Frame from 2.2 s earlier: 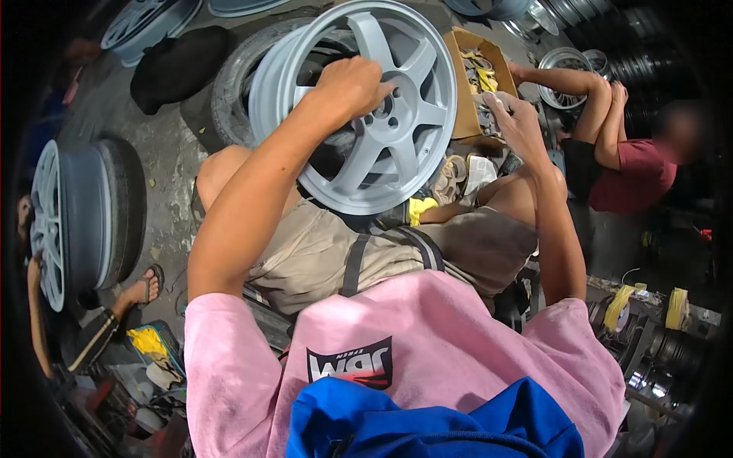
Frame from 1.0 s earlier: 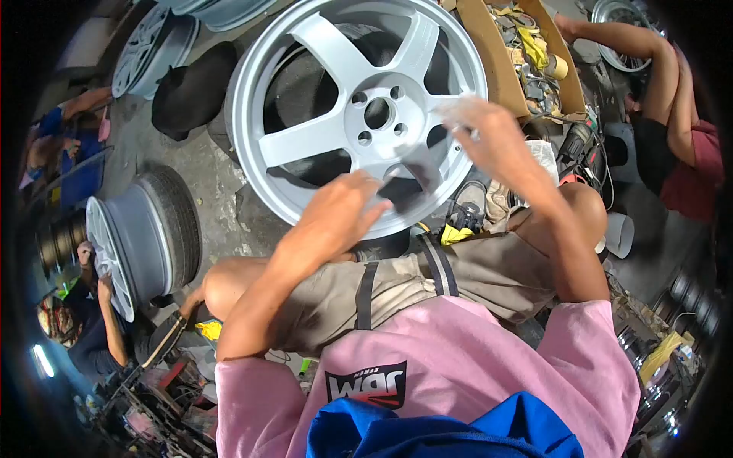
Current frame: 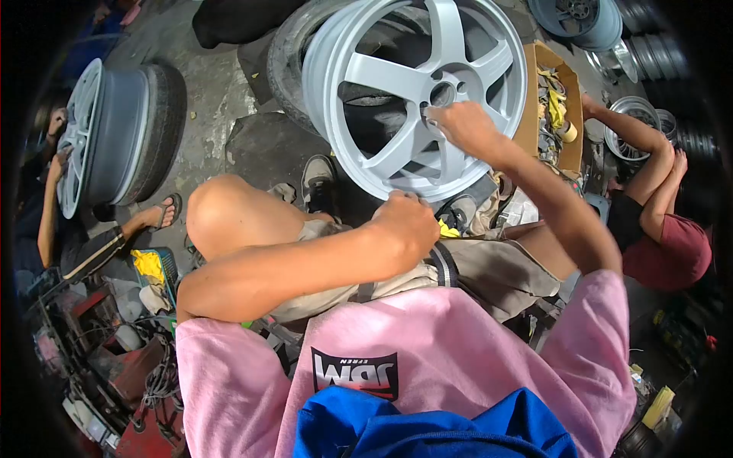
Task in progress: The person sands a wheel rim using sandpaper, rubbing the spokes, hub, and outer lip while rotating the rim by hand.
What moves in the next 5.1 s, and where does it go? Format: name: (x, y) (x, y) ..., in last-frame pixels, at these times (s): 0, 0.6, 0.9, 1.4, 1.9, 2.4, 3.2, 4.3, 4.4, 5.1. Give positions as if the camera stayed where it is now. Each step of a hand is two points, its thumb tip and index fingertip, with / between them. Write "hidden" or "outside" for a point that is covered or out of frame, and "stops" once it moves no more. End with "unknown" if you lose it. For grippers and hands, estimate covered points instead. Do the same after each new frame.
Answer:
light gray six-spoke wheel rim: (435, 93) (431, 92) (437, 93) (437, 94) (434, 91) (468, 93) (465, 85) (457, 81) stops
small folded piece of sandpaper: (428, 113) (433, 113) (427, 109) (495, 142) (468, 149) (444, 168) (483, 102) (440, 167) (447, 169) (461, 174)
left hand: (415, 244)/(413, 231) (405, 225)/(393, 207) (409, 220)/(396, 206) (373, 160)/(338, 164) (351, 145)/(331, 155) (428, 15)/(410, 8) (388, 83)/(367, 47) outside (419, 1)/(400, 1) (412, 5)/(396, 0)
right hand: (436, 117)/(438, 120) (425, 98)/(418, 108) (438, 120)/(439, 118) (498, 144)/(487, 145) (468, 146)/(463, 159) (461, 143)/(439, 149) (484, 107)/(479, 103) (435, 173)/(432, 170) (448, 173)/(448, 170) (455, 171)/(456, 170)

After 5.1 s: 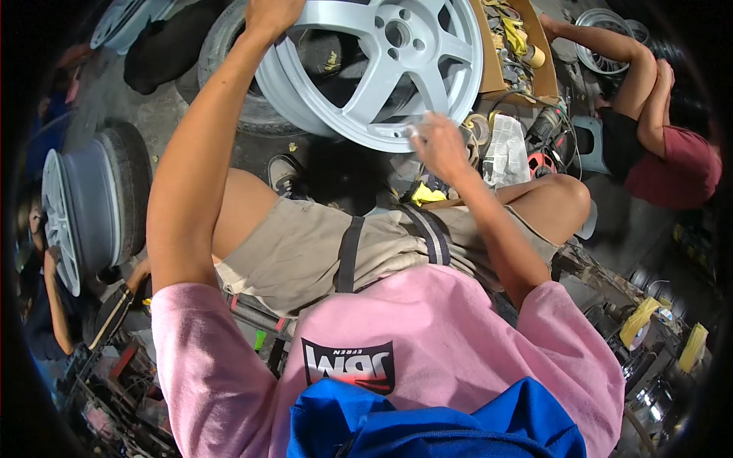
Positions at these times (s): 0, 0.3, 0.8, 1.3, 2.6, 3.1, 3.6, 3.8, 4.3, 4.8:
small folded piece of sandpaper: (413, 132) (408, 128) (414, 133) (406, 130) hidden hidden hidden (427, 126) (399, 133) (378, 125)

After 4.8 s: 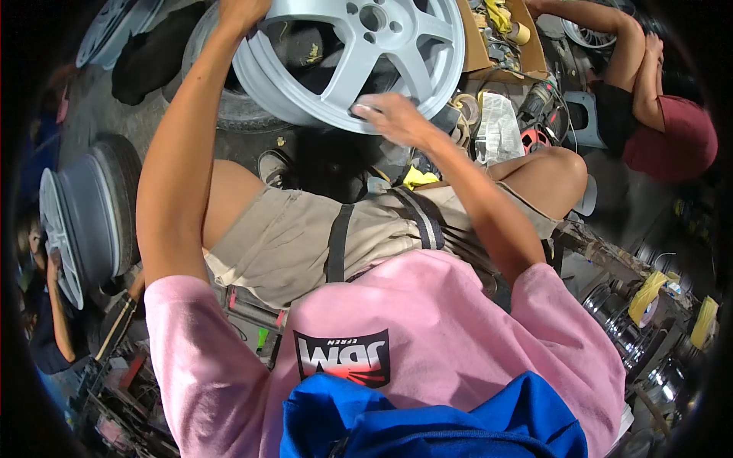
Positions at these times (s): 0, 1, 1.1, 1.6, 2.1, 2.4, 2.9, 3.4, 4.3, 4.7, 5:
small folded piece of sandpaper: (360, 109) (381, 115) (373, 113) (358, 112) (388, 117) (366, 113) (428, 103) (426, 106) (351, 115) (332, 110) (398, 116)
right hand: (365, 111)/(365, 111) (376, 114)/(375, 114) (371, 116)/(374, 115) (367, 117)/(370, 119) (387, 119)/(387, 117) (371, 112)/(372, 115) (432, 115)/(428, 107) (427, 117)/(425, 110) (362, 120)/(354, 112) (341, 111)/(334, 105) (401, 120)/(390, 117)

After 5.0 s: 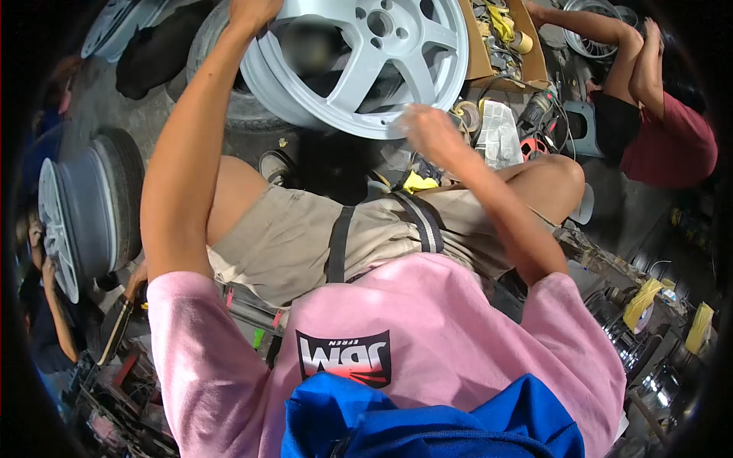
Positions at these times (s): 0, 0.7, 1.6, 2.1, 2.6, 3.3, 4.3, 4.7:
small folded piece of sandpaper: (401, 121) (364, 116) (418, 118) (397, 120) (373, 123) (356, 113) (437, 80) (426, 88)
left hand: outside (318, 26)/(305, 16) (369, 148)/(358, 138) (391, 140)/(374, 131) (270, 35)/(259, 37) (265, 16)/(252, 27) (295, 68)/(283, 94) (278, 56)/(271, 77)
right hand: (404, 126)/(393, 122) (377, 118)/(373, 116) (424, 121)/(416, 114) (403, 122)/(397, 114) (386, 137)/(380, 129) (360, 118)/(349, 113) (436, 82)/(433, 77) (425, 77)/(424, 86)

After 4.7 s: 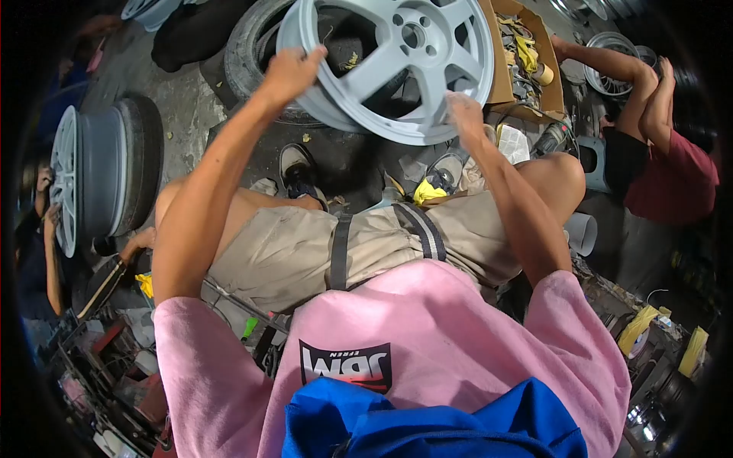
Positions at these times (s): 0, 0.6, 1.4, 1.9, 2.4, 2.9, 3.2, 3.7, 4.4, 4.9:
small folded piece of sandpaper: (451, 104) (434, 128) (409, 126) (395, 130) (410, 134) (427, 130) (428, 127) (429, 131) (389, 135) (458, 122)
left hand: (324, 50)/(312, 69) outside outside outside outside outside stops
right hand: (451, 93)/(449, 102) (436, 136)/(427, 125) (414, 134)/(413, 132) (406, 137)/(399, 135) (418, 140)/(411, 135) (427, 139)/(420, 133) (423, 136)/(414, 132) (431, 142)/(422, 136) (395, 139)/(396, 139) (458, 132)/(454, 123)

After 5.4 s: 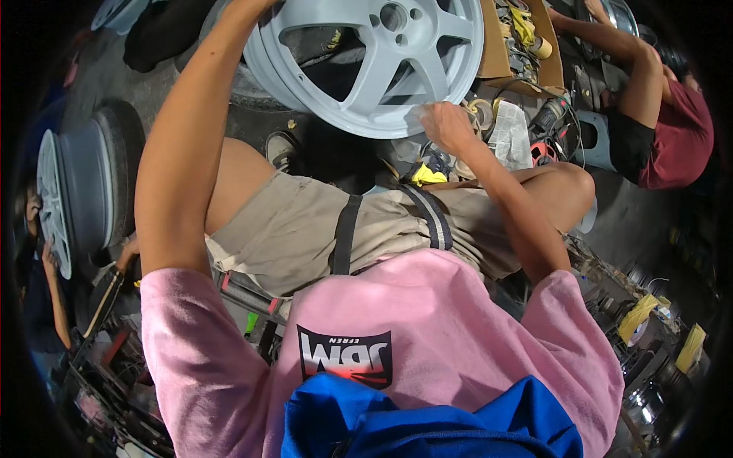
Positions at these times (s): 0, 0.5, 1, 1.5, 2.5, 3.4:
small folded piece of sandpaper: (420, 116) (411, 111) (383, 117) (391, 120) (396, 118) (428, 109)
right hand: (425, 118)/(421, 114) (410, 117)/(409, 115) (389, 118)/(388, 119) (392, 123)/(388, 120) (401, 121)/(401, 120) (434, 113)/(435, 110)

